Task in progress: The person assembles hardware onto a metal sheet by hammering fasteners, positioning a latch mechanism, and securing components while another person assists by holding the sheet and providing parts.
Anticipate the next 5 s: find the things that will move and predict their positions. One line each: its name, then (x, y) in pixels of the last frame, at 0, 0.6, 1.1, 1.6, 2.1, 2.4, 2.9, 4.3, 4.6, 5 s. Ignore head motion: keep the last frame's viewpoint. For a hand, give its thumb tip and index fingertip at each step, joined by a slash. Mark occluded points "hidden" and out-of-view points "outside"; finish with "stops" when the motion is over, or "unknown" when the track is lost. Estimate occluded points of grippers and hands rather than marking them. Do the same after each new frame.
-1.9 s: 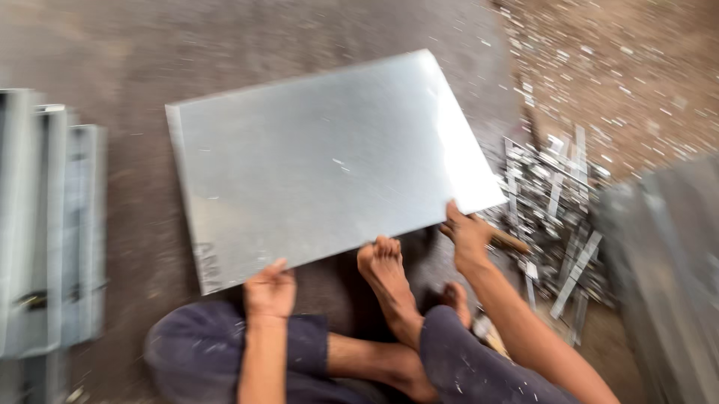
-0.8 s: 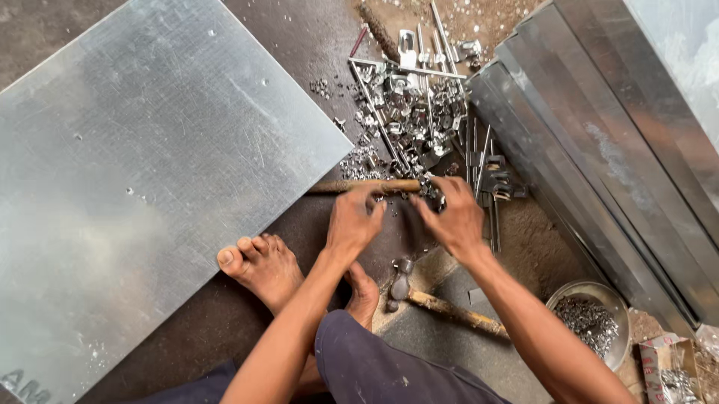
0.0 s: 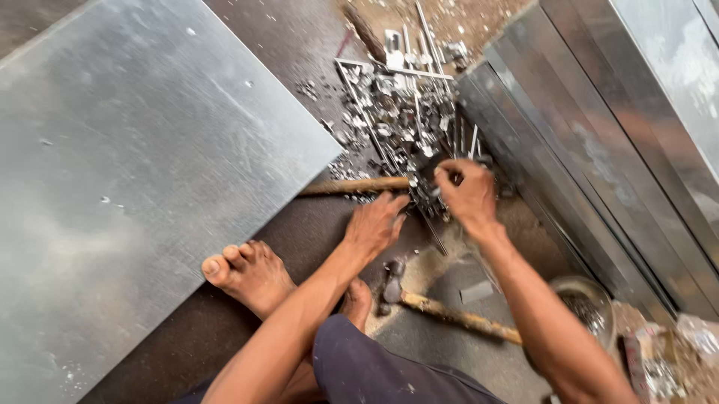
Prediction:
rusty ball-peen hammer with brown handle: (357, 185) (357, 185) (357, 185) (357, 185) (357, 185) (339, 177) (378, 202) (399, 247) stops
steel latch bolt with hasp plate: hidden hidden hidden hidden hidden hidden hidden hidden (394, 154) (213, 211)
small steel bolt guide bracket: hidden hidden hidden hidden hidden hidden hidden (187, 245) (136, 282) (121, 275)
left hand: (401, 218)/(402, 200) (399, 204)/(403, 194) (331, 214)/(329, 205) (328, 214)/(327, 204) (324, 219)/(319, 201) (323, 225)/(323, 201) (330, 226)/(329, 222) (199, 245)/(176, 221) (114, 295)/(93, 278) (139, 281)/(123, 272)
right hand: (434, 168)/(438, 161) (441, 177)/(444, 173) (348, 143)/(357, 124) (393, 157)/(394, 143) (377, 175)/(375, 168) (347, 191)/(350, 172) (401, 224)/(404, 208) (471, 194)/(484, 174) (404, 179)/(406, 166) (226, 241)/(226, 239)

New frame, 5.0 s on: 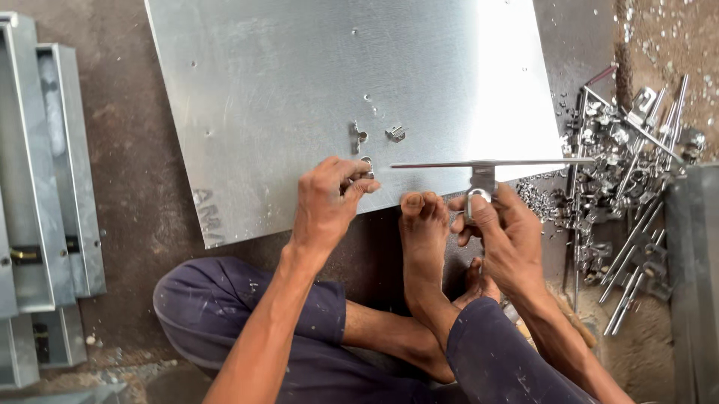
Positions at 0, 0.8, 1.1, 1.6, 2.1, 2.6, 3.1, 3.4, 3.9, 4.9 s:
steel latch bolt with hasp plate: (483, 171) (410, 250) (405, 246) (426, 151) (377, 182) (376, 174) (377, 177) (379, 178) (373, 181) (373, 181)
small steel bolt guide bracket: (364, 169) (405, 267) (401, 262) (487, 123) (373, 133) (358, 128) (368, 129) (370, 130) (364, 114) (387, 105)
small steel bolt guide bracket: (358, 137) (380, 145) (408, 189) (400, 149) (373, 197) (381, 191) (380, 194) (372, 199) stops
left hand: (376, 183)/(368, 168) (373, 146)/(386, 136) (395, 174)/(404, 147) (407, 193)/(418, 186) (357, 208)/(358, 191) (365, 201)/(363, 190) (367, 201)/(363, 191) (369, 141)/(350, 123) (361, 121)/(334, 94) (341, 188)/(331, 175)
right hand: (477, 202)/(464, 197) (443, 241)/(441, 262) (438, 240)/(432, 254) (440, 183)/(420, 170) (404, 188)/(394, 175) (408, 184)/(386, 163) (414, 182)/(391, 165) (415, 185)/(390, 166) (476, 181)/(470, 157) (607, 192)/(601, 181)

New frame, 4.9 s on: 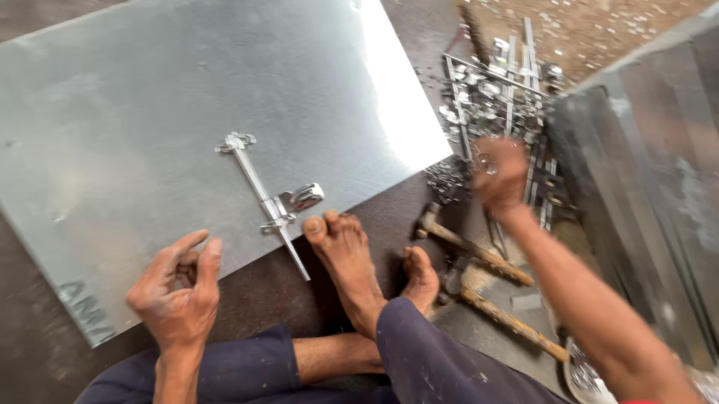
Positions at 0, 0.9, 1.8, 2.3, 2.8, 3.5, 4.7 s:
steel latch bolt with hasp plate: (273, 209) (267, 213) (269, 214) (265, 216) (265, 214) (263, 218) (258, 219)
small steel bolt guide bracket: (235, 144) (213, 157) stops
thin red marking pen: hidden (339, 149) (256, 245) (241, 253) (242, 249) (212, 156) (308, 196)
left hand: (215, 243)/(201, 233) (257, 228)/(200, 145) (258, 229)/(209, 152) stops
right hand: (484, 150)/(476, 143) (346, 137)/(336, 127) (267, 247)/(259, 234) (253, 255)/(242, 244) (250, 247)/(244, 237) (217, 158)/(217, 150) (311, 191)/(309, 194)

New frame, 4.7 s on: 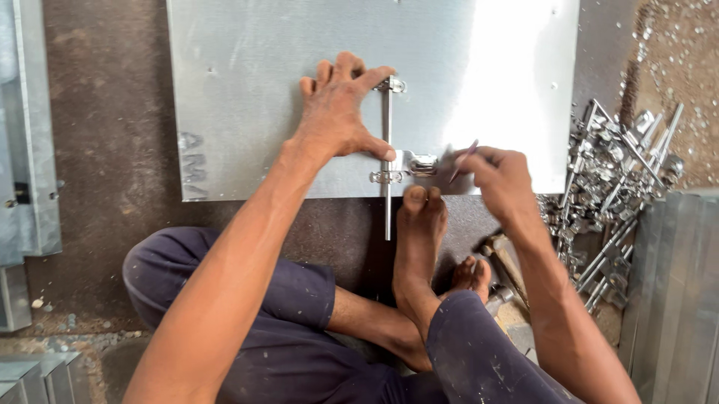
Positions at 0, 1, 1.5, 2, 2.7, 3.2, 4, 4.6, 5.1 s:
flat galvanized metal sheet: (371, 76) (371, 76) (371, 76) (371, 76) (371, 76) (391, 65) (400, 67) (404, 81) (404, 81)
steel latch bolt with hasp plate: (390, 158) (392, 154) (391, 155) (391, 156) (322, 241) stops
small steel bolt guide bracket: (390, 85) (369, 75) (369, 75) (369, 75) (386, 232) (370, 219) stops
small steel latch staple: hidden (423, 157) (422, 159) (422, 161) (428, 174) hidden hidden hidden hidden
thin red marking pen: (463, 162) (444, 178) (440, 175) (445, 169) (441, 187) (470, 194) stops
left hand: (392, 168)/(391, 77) (418, 168)/(417, 149) (417, 174)/(420, 152) (414, 173)/(419, 147) (345, 248)/(382, 222) (300, 162)/(315, 173) (324, 190)/(332, 192) (344, 277)/(348, 262) (351, 260)/(352, 246)
right hand: (465, 159)/(455, 160) (442, 181)/(446, 167) (435, 176)/(436, 165) (444, 173)/(446, 162) (442, 190)/(447, 176) (515, 184)/(507, 185) (520, 184)/(517, 192) (502, 243)/(513, 232) (519, 298)/(534, 290)

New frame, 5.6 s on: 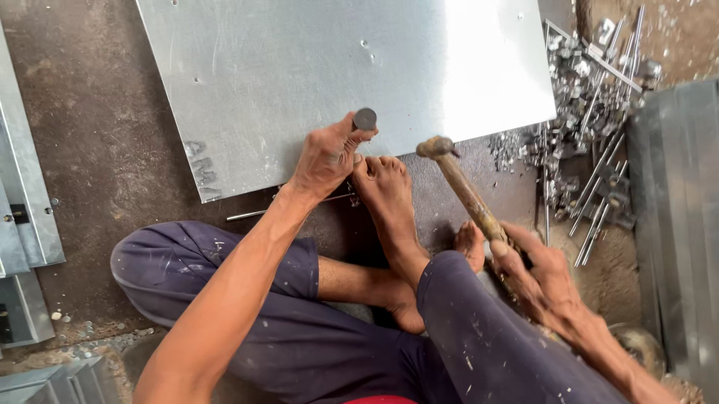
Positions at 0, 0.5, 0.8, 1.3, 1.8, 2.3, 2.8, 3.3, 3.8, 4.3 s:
rusty ball-peen hammer with brown handle: (477, 208) (452, 188) (450, 187) (512, 194) (467, 186) (495, 171) (519, 178) (514, 177) (510, 191) (489, 181)
round-headed steel punch: (362, 127) (367, 133) (368, 131) (384, 125) (373, 112) (413, 103) (415, 99) (415, 115) (420, 117) (168, 112)
left hand: (369, 134)/(367, 123) (365, 132)/(371, 125) (367, 130)/(372, 122) (389, 133)/(391, 119) (380, 111)/(386, 100) (417, 112)/(420, 101) (419, 108)/(415, 102) (418, 128)/(418, 117) (423, 122)/(422, 114) (190, 112)/(185, 111)
right hand: (499, 250)/(495, 230) (484, 228)/(479, 200) (477, 227)/(475, 203) (529, 237)/(522, 210) (493, 223)/(488, 202) (513, 215)/(501, 203) (521, 214)/(518, 190) (535, 230)/(524, 212) (519, 234)/(517, 211) (501, 212)/(494, 208)

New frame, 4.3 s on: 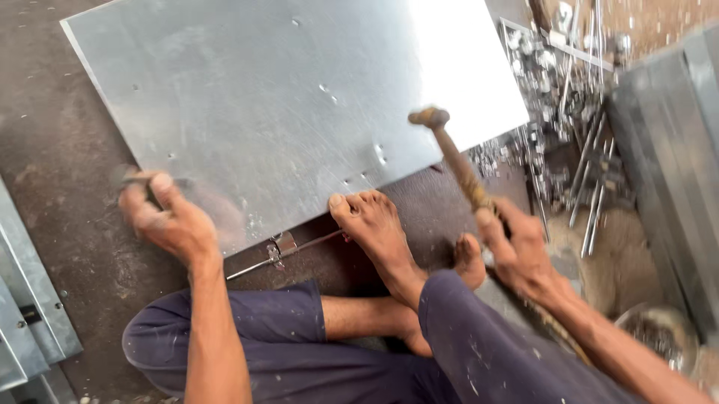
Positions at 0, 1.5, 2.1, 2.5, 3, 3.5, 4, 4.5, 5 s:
rusty ball-peen hammer with brown handle: (470, 185) (368, 169) (416, 122) (367, 149) (409, 130) (410, 129) (407, 140) (424, 121) (444, 119)
round-headed steel punch: (144, 182) (255, 111) (295, 115) (301, 115) (312, 108) (290, 100) (311, 108) (312, 103) (317, 102)
left hand: (164, 178)/(161, 177) (270, 115)/(271, 109) (301, 123)/(298, 115) (299, 118)/(296, 113) (314, 112)/(312, 103) (300, 104)/(305, 102) (314, 112)/(316, 104) (324, 113)/(320, 104) (322, 109)/(317, 103)
right hand: (484, 217)/(479, 212) (392, 192)/(395, 186) (421, 183)/(412, 171) (415, 180)/(407, 171) (437, 183)/(436, 177) (440, 188)/(435, 173) (435, 194)/(432, 178) (454, 186)/(445, 179) (446, 177)/(443, 173)

